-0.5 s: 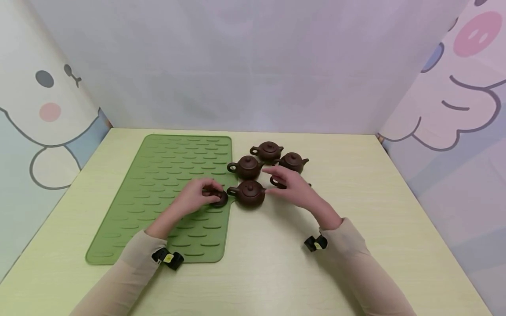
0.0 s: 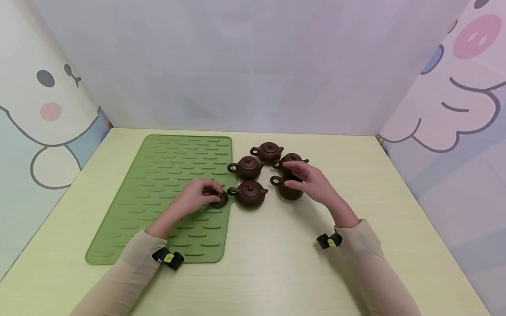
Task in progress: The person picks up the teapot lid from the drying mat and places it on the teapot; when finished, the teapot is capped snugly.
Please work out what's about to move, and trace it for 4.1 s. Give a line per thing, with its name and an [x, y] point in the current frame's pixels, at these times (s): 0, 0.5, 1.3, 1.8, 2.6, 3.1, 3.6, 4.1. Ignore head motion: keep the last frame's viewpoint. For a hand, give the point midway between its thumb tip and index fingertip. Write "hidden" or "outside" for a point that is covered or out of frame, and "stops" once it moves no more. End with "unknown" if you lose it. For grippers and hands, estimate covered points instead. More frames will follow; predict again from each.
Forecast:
round brown clay teapot lid: [219, 199] [218, 198] [224, 185] [246, 183] [281, 184] [294, 183] stops
left hand: [219, 197] [218, 195] [224, 185] [246, 181] [282, 182] [296, 180] [296, 180] [292, 178]
right hand: [285, 174] [291, 181] stops

